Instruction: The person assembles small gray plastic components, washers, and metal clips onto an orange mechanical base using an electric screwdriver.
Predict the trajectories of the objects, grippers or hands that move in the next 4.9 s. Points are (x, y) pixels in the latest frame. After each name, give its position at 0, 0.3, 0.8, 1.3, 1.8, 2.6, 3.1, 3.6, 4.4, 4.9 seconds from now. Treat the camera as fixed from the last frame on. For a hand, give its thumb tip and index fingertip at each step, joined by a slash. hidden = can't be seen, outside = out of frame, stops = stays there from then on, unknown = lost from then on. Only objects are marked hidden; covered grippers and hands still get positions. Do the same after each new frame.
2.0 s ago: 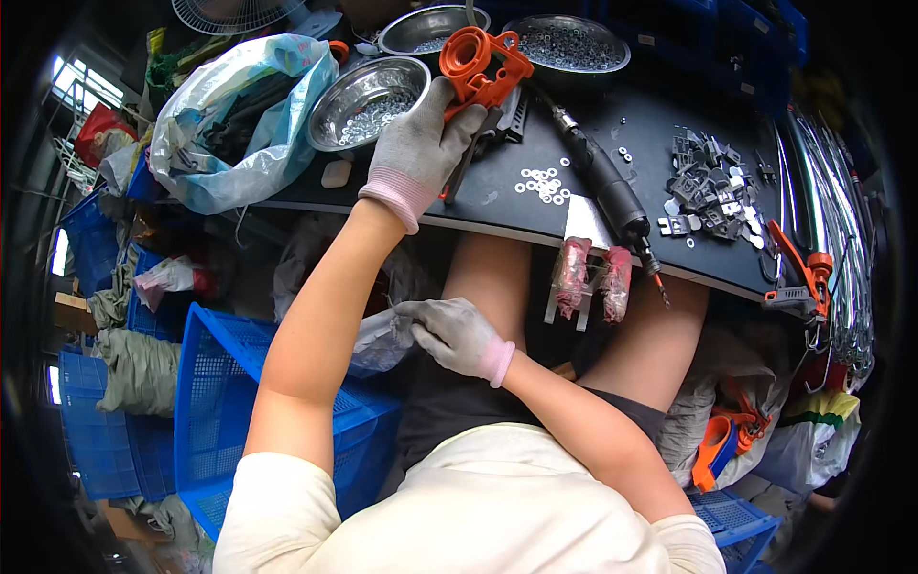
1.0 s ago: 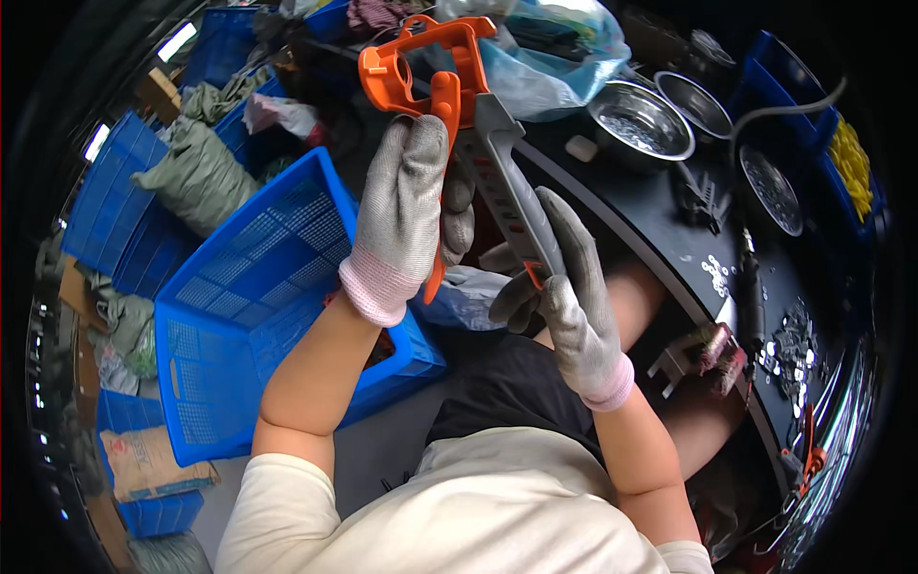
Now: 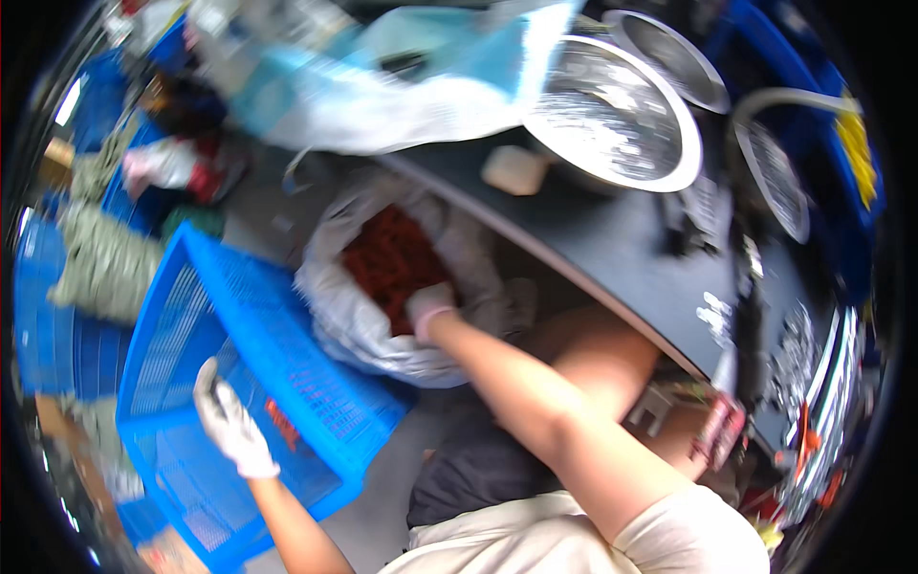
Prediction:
orange plastic tool frame: hidden (410, 297) (636, 381) (404, 399) (351, 501) (675, 440) (634, 554) (667, 407) (758, 165) (827, 184)
gray slotted plastic handle: (674, 218) (674, 218) (674, 218) (680, 211) (767, 203) (699, 452) (648, 461) (621, 444) (693, 237) (744, 239)
left hand: (218, 385)/(210, 365) (367, 348)/(328, 293) (651, 489)/(636, 415) (340, 447)/(394, 363) (340, 561)/(328, 458) (674, 513)/(689, 429) outside/(671, 469) (676, 459)/(667, 425) (764, 224)/(722, 199) (827, 248)/(775, 202)
right hand: (425, 322)/(420, 316) (467, 374)/(481, 360) (590, 486)/(599, 475) (700, 218)/(682, 194) (767, 257)/(774, 203) (657, 525)/(651, 466) (641, 522)/(652, 459) (644, 501)/(624, 446) (620, 408)/(586, 382) (617, 397)/(577, 382)

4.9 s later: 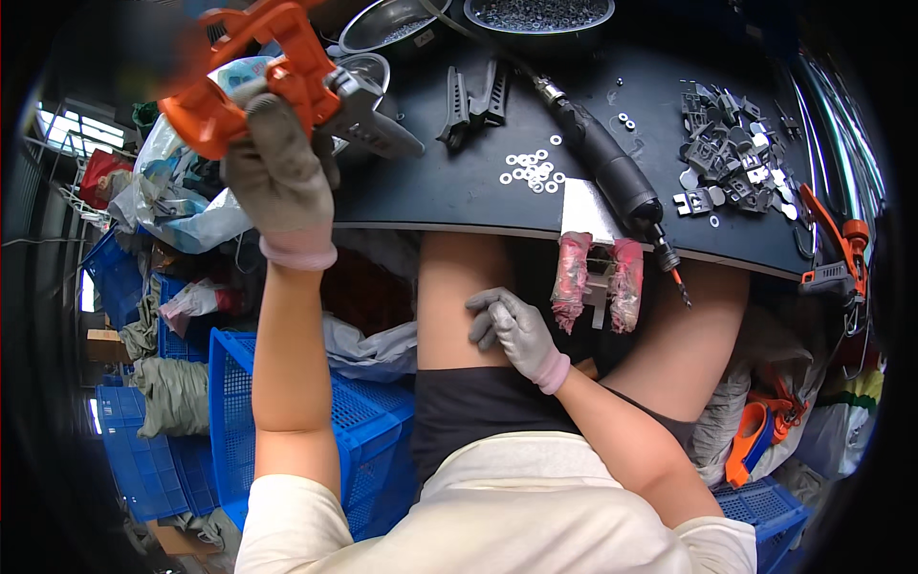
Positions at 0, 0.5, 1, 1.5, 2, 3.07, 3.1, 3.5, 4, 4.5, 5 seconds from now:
orange plastic tool frame: (265, 79) (384, 90) (325, 50) (379, 46) (443, 52) (185, 384) (193, 405) hidden hidden hidden hidden
gray slotted plastic handle: (373, 122) (414, 156) (377, 133) (422, 129) (432, 164) (243, 392) (244, 405) hidden hidden hidden hidden
gray slotted plastic handle: (456, 108) (456, 108) (456, 108) (456, 108) (456, 108) (456, 108) (456, 108) (456, 108) (456, 108) (449, 91) (428, 93)
left hand: (296, 94)/(327, 94) (366, 112)/(381, 122) (321, 85)/(331, 102) (406, 74)/(395, 94) (457, 82)/(417, 90) (189, 405)/(224, 387) (194, 421)/(222, 404) (303, 458)/(304, 459) (293, 270)/(297, 246) (477, 154)/(474, 101) (455, 142)/(437, 106)
right hand: (497, 304)/(473, 309) (497, 294)/(474, 304) (498, 293)/(473, 307) (489, 292)/(466, 306) (492, 291)/(470, 306) (344, 309)/(341, 318) (322, 305)/(323, 314) (394, 317)/(400, 302) (384, 307)/(385, 304) (342, 292)/(340, 290) (339, 299)/(332, 294)

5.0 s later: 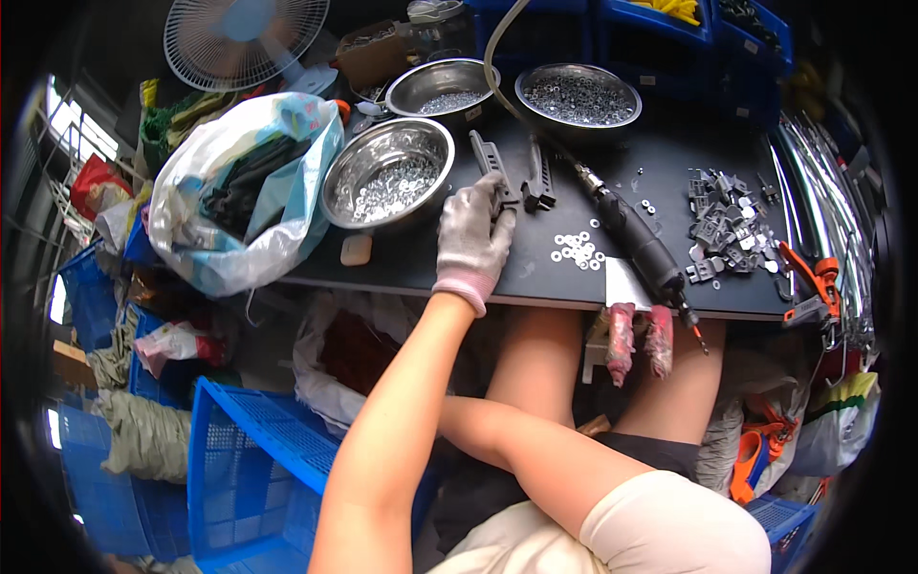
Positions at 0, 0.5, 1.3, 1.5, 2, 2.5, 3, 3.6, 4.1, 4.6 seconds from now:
gray slotted plastic handle: (492, 168) (339, 481) (517, 403) (481, 412) (528, 396) (528, 398) (526, 399) (547, 408) (533, 410) (454, 250)
orange plastic tool frame: hidden (427, 315) (465, 326) (435, 336) (407, 369) (295, 422) (324, 435) (343, 428) (430, 366) (224, 197)
left hand: (506, 217)/(495, 181) (252, 481)/(295, 451) (397, 406)/(469, 359) (411, 419)/(438, 362) (416, 388)/(421, 366) (312, 429)/(301, 388) (378, 423)/(345, 379) (423, 419)/(382, 394) (502, 400)/(458, 372) (350, 189)/(316, 197)
right hand: (353, 359)/(343, 354) (486, 382)/(475, 390) (589, 445)/(526, 370) (556, 450)/(525, 344) (528, 412)/(521, 387) (525, 421)/(515, 393) (521, 423)/(509, 385) (527, 418)/(516, 386) (531, 422)/(516, 406) (543, 365)/(527, 335)

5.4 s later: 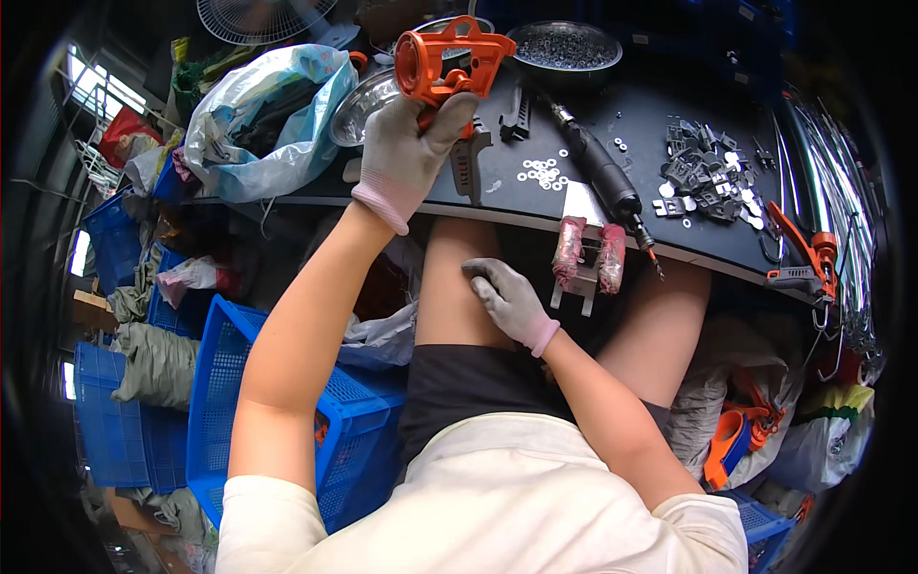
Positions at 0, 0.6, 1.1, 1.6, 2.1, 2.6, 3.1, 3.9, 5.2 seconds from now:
gray slotted plastic handle: (468, 162) (469, 152) (472, 157) (474, 162) (479, 128) (484, 158) (475, 154) (282, 284) hidden
gray slotted plastic handle: (516, 115) (516, 115) (516, 115) (516, 115) (516, 115) (516, 115) (516, 115) (516, 115) (328, 277)
orange plastic tool frame: (453, 72) (471, 71) (554, 91) (501, 76) (475, 57) (522, 76) (502, 70) (208, 261) hidden
left hand: (469, 96)/(456, 100) (482, 100)/(459, 106) (552, 120)/(525, 108) (515, 107)/(482, 103) (486, 79)/(463, 81) (518, 107)/(499, 96) (504, 105)/(478, 102) (210, 293)/(241, 294) (321, 277)/(320, 278)
right hand: (478, 281)/(471, 267) (480, 271)/(475, 264) (485, 274)/(479, 271) (486, 274)/(476, 278) (472, 272)/(463, 278) (477, 275)/(468, 278) (477, 276)/(466, 281) (410, 308)/(397, 258) (345, 258)/(347, 256)

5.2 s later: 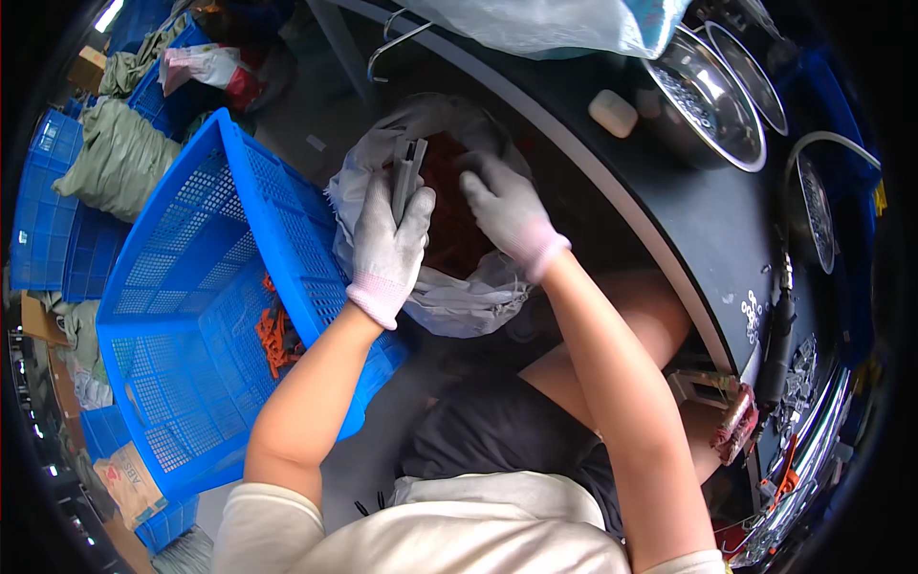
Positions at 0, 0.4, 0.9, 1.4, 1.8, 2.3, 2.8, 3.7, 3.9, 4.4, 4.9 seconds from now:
gray slotted plastic handle: (407, 175) (390, 166) (370, 200) (569, 357) (556, 338) (637, 354) (610, 352) (613, 362) (616, 357) (604, 368) (598, 369)
orange plastic tool frame: hidden hidden (459, 218) (619, 353) (689, 386) (702, 384) (684, 353) (729, 401) (715, 387) (764, 352) (775, 332)
left hand: (435, 196)/(419, 187) (386, 195)/(362, 168) (339, 176)/(370, 181) (628, 475)/(628, 452) (624, 480)/(679, 452) (659, 444)/(691, 420) (682, 343)/(709, 300) (735, 413)/(757, 365) (720, 399)/(735, 372) (735, 388)/(760, 365) (736, 380)/(768, 345)
right hand: (467, 179)/(463, 173) (427, 271)/(422, 233) (495, 255)/(507, 234) (626, 430)/(673, 399) (643, 427)/(666, 376) (697, 445)/(693, 412) (672, 436)/(679, 393) (620, 404)/(643, 396) (632, 392)/(652, 385) (613, 396)/(622, 386) (602, 409)/(607, 388)

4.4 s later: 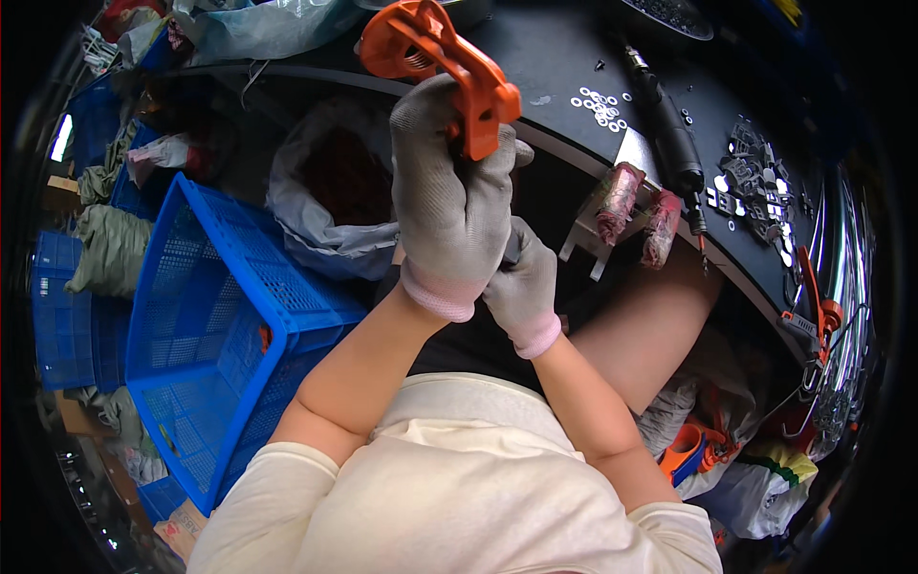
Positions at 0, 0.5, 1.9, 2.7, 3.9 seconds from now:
gray slotted plastic handle: (511, 250) (493, 247) (529, 222) (511, 228) (529, 45)
orange plastic tool frame: (448, 72) (472, 56) (268, 113) (431, 140) outside
left hand: (496, 131)/(444, 81) (500, 127)/(476, 70) (363, 123)/(349, 86) (500, 204)/(488, 187) outside
right hand: (476, 246)/(479, 232) (454, 255)/(457, 237) (512, 243)/(506, 215) (514, 245)/(491, 225) (444, 235)/(449, 204)

